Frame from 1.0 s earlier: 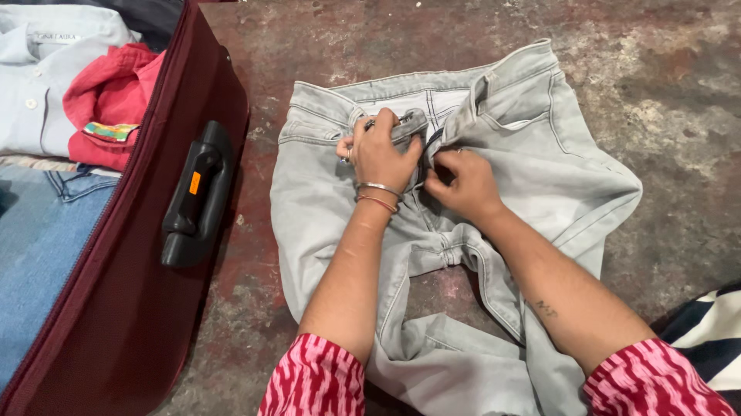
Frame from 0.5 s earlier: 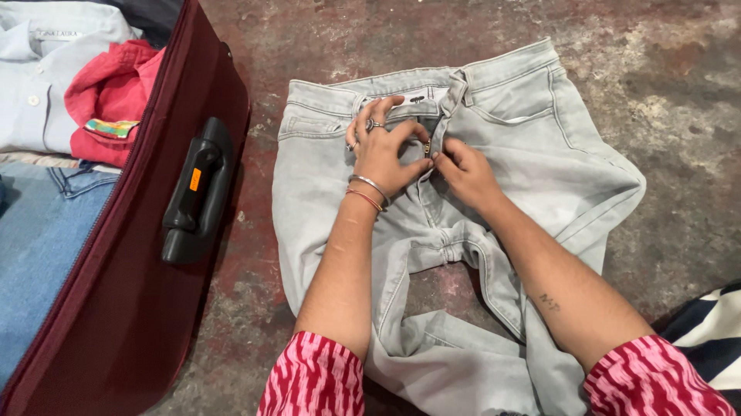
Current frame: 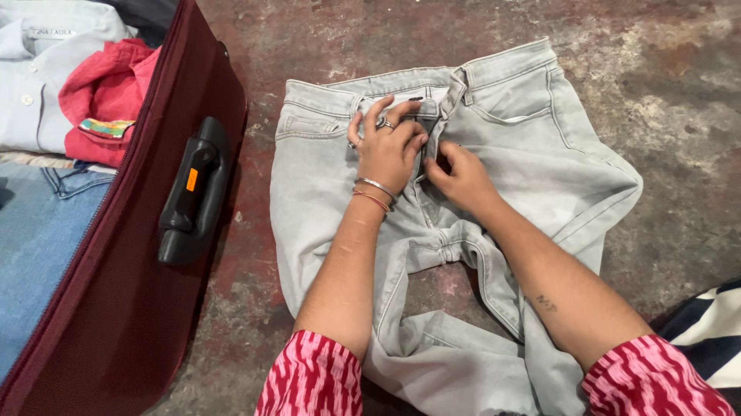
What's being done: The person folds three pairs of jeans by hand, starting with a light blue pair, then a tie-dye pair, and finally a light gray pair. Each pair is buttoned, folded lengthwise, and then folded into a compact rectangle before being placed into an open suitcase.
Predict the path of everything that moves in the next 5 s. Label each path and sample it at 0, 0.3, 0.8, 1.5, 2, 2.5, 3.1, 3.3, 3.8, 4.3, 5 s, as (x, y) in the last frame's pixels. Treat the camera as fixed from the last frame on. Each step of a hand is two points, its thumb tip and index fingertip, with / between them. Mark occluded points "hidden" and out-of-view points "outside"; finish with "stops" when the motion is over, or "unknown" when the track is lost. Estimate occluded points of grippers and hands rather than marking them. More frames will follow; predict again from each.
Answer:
left hand: (424, 137)/(421, 138) (426, 144)/(422, 141) (425, 144)/(419, 140) (405, 122)/(404, 129) (399, 128)/(389, 118) (397, 127)/(395, 110) (424, 123)/(420, 120) (426, 124)/(422, 123) (443, 137)/(426, 126) (426, 124)/(419, 132) (416, 116)/(399, 97)
right hand: (427, 163)/(436, 159) (420, 166)/(433, 167) (417, 175)/(430, 170) (411, 195)/(414, 185) (408, 187)/(412, 175) (411, 157)/(425, 161) (448, 136)/(444, 120) (441, 138)/(443, 127) (449, 133)/(440, 114) (435, 124)/(450, 114) (427, 133)/(438, 120)

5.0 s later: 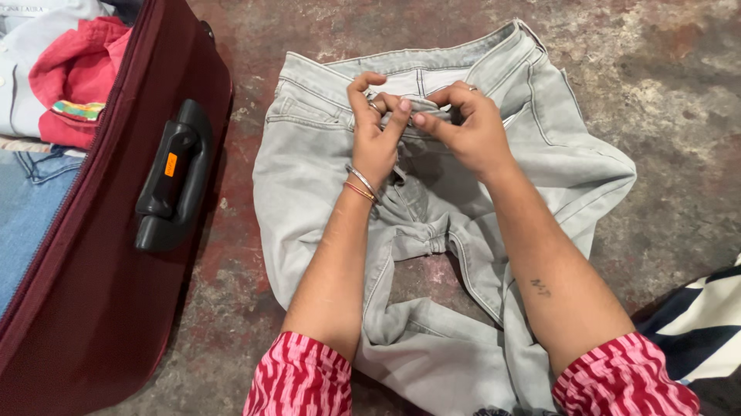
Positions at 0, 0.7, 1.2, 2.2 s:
left hand: (405, 103)/(388, 83) (425, 133)/(405, 76) (426, 129)/(417, 110) (419, 106)/(408, 115)
right hand: (417, 121)/(428, 108) (427, 111)/(434, 103) (431, 116)/(436, 101) (416, 139)/(427, 120)

